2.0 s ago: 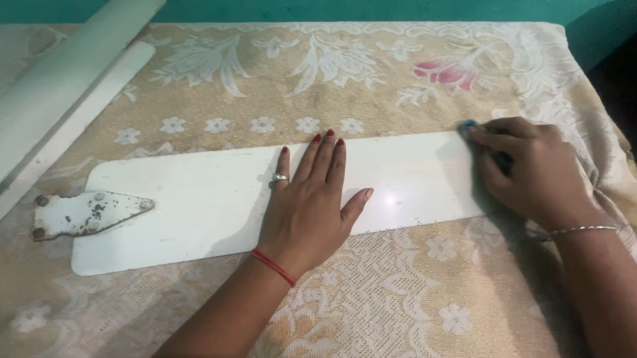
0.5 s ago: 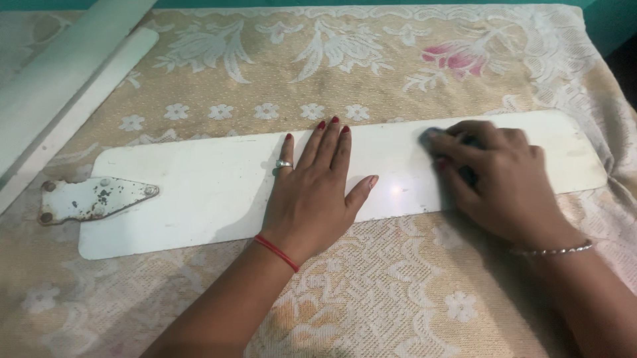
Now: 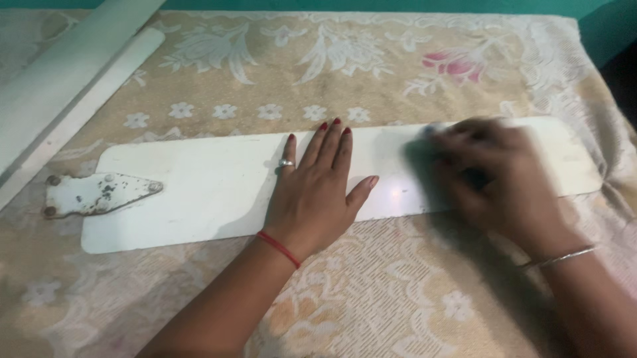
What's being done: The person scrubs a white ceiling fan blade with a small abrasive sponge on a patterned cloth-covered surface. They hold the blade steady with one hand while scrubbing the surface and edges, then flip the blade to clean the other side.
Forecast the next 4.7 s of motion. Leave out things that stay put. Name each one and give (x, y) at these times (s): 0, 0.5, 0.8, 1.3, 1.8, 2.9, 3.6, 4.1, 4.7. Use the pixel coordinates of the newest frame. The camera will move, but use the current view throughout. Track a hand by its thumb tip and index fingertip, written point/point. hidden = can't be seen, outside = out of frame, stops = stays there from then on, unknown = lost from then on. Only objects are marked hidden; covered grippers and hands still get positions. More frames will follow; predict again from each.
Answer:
white fan blade with metal bracket: (338, 179) (337, 177) (341, 180) (332, 182) (321, 185) (320, 181) (332, 182) (329, 182) (337, 176)
small multicolored scrubbing sponge: (454, 156) (497, 137) (456, 141) (321, 140) (307, 195) (298, 215) (380, 158) (382, 169) (380, 167)
left hand: (372, 179)/(343, 131) (366, 184)/(341, 133) (284, 181)/(274, 137) (263, 170)/(244, 121) (243, 162)/(224, 117) (259, 165)/(243, 126) (270, 178)/(255, 134) (273, 181)/(257, 127) (362, 170)/(337, 126)
right hand: (445, 165)/(432, 143) (489, 145)/(476, 122) (456, 167)/(447, 131) (319, 165)/(307, 134) (322, 216)/(293, 197) (323, 228)/(295, 213) (393, 183)/(368, 157) (382, 197)/(379, 182) (376, 188)/(376, 166)

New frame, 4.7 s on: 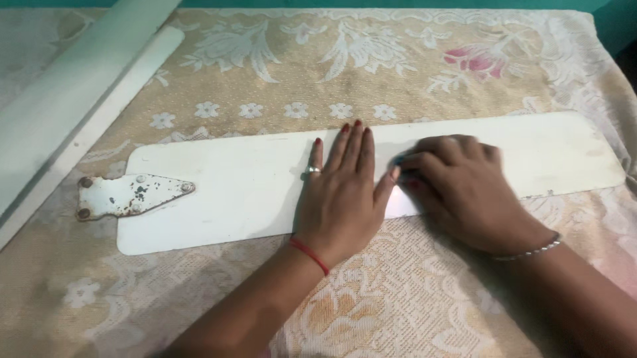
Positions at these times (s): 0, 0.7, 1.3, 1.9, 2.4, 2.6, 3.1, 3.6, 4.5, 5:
small multicolored scrubbing sponge: (408, 167) (444, 174) (463, 175) (481, 167) (530, 125) (527, 180) (562, 132) (572, 131) (592, 118) (610, 155)
left hand: (393, 170)/(365, 127) (399, 184)/(371, 140) (400, 185)/(374, 141) (401, 188)/(376, 143) (402, 186)/(382, 141) (395, 188)/(377, 143) (398, 188)/(380, 144) (399, 189)/(381, 144) stops
right hand: (405, 188)/(404, 166) (444, 197)/(447, 176) (463, 199)/(464, 175) (484, 169)/(484, 157) (524, 135)/(528, 129) (531, 196)/(523, 184) (555, 140)/(557, 135) (570, 140)/(571, 137) (588, 117)/(597, 115) (605, 164)/(603, 152)

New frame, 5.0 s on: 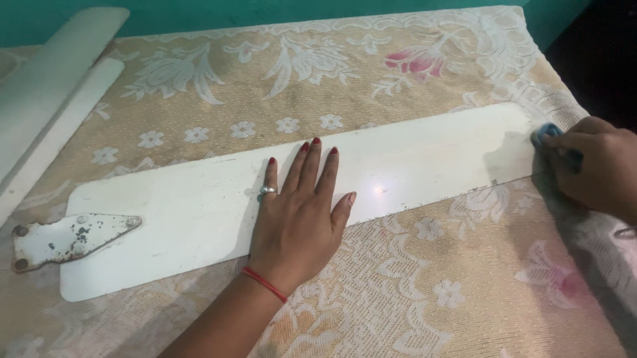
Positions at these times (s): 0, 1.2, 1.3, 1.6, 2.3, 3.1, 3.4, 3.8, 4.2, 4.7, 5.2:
white fan blade with metal bracket: (314, 189) (312, 187) (313, 186) (313, 188) (312, 190) (315, 190) (315, 188) (312, 189) (313, 183) (313, 188) (329, 197)
small multicolored scrubbing sponge: (555, 144) (532, 111) (543, 113) (547, 151) (487, 150) (484, 163) (464, 163) (420, 151) (431, 125) (496, 133) (363, 166)
left hand: (350, 196)/(330, 153) (349, 197)/(329, 151) (350, 196)/(330, 151) (350, 197)/(330, 152) (348, 197)/(329, 152) (349, 198)/(329, 152) (348, 198)/(329, 153) (349, 195)/(330, 151) (347, 192)/(329, 149) (352, 193)/(331, 149) (311, 200)/(287, 151)
right hand: (552, 153)/(549, 141) (533, 115)/(522, 103) (539, 122)/(533, 112) (539, 161)/(523, 147) (488, 164)/(476, 134) (495, 185)/(473, 165) (468, 183)/(452, 161) (426, 164)/(409, 139) (424, 139)/(412, 124) (497, 144)/(489, 132) (364, 192)/(347, 158)

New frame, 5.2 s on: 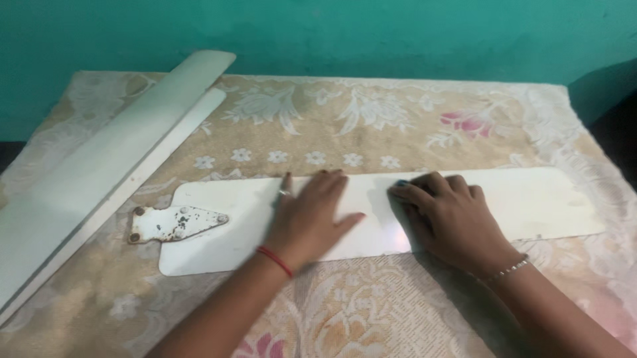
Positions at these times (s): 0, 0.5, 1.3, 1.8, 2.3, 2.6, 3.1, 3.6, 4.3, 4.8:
white fan blade with metal bracket: (375, 217) (363, 223) (358, 199) (375, 218) (392, 239) (394, 240) (371, 244) (354, 248) (338, 259) (358, 255)
small multicolored scrubbing sponge: (407, 194) (393, 207) (485, 196) (485, 234) (435, 235) (387, 227) (387, 220) (248, 214) (230, 215) (163, 223)
left hand: (360, 217)/(343, 176) (314, 221)/(284, 179) (341, 204)/(304, 199) (336, 242)/(321, 232) (348, 291)/(354, 196) (301, 211)/(278, 172) (171, 204)/(170, 190) (170, 204)/(177, 191) (235, 261)/(211, 179) (141, 259)/(167, 196)
right hand: (406, 215)/(394, 186) (377, 260)/(377, 194) (474, 202)/(478, 178) (473, 241)/(475, 235) (421, 246)/(409, 220) (378, 243)/(376, 215) (398, 249)/(378, 202) (263, 244)/(230, 190) (246, 216)/(262, 151) (219, 278)/(228, 219)

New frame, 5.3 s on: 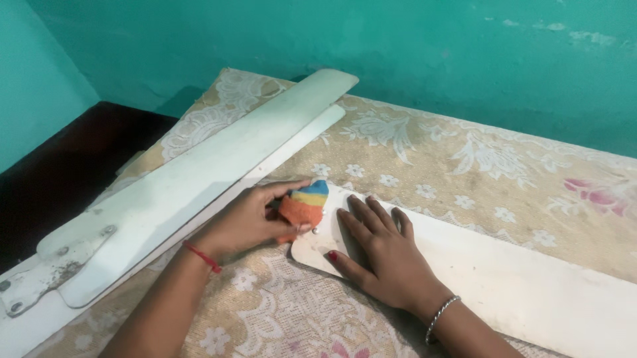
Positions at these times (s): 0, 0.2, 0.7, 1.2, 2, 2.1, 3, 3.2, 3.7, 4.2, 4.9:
small multicolored scrubbing sponge: (304, 206) (314, 203) (314, 196) (297, 208) (285, 216) (290, 209) (306, 201) (292, 214) (290, 211) (293, 217) (293, 224)
left hand: (310, 231)/(317, 186) (323, 225)/(316, 198) (328, 211)/(308, 196) (292, 195)/(304, 184) (297, 223)/(296, 209) (301, 215)/(296, 202) (315, 201)/(305, 197) (304, 218)/(294, 211) (302, 216)/(296, 217) (295, 220)/(299, 216) (291, 229)/(298, 224)
right hand: (335, 258)/(346, 212) (334, 257)/(346, 211) (331, 256)/(344, 212) (328, 254)/(342, 213) (325, 258)/(341, 209) (320, 268)/(340, 207) (318, 282)/(338, 212) (317, 281)/(337, 209) (317, 282)/(335, 210) (321, 280)/(335, 209) (322, 280)/(337, 208)

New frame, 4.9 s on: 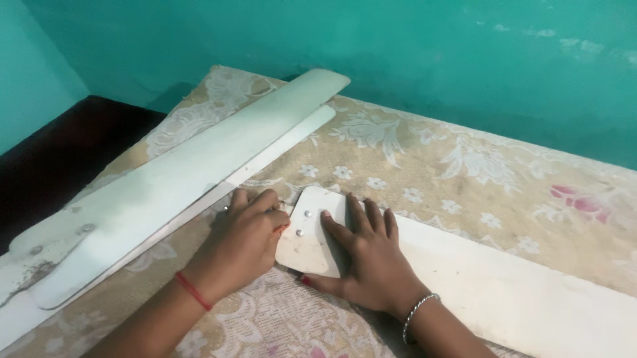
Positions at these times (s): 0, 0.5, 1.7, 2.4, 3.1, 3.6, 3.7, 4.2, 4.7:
small multicolored scrubbing sponge: (280, 228) (280, 223) (256, 198) (276, 203) (300, 198) (288, 233) (296, 218) (316, 233) (331, 207)
left hand: (278, 233)/(285, 228) (278, 232)/(285, 225) (263, 230)/(273, 215) (265, 205)/(278, 204) (303, 207)/(304, 203) (271, 237)/(281, 238) (281, 221)/(288, 225) (314, 250)/(323, 235) (332, 215)/(322, 211)
right hand: (308, 286)/(325, 212) (307, 283)/(325, 212) (309, 284)/(328, 213) (309, 287)/(325, 214) (304, 283)/(340, 208) (301, 286)/(341, 204) (302, 286)/(342, 205) (306, 297)/(345, 206) (311, 299)/(349, 207)

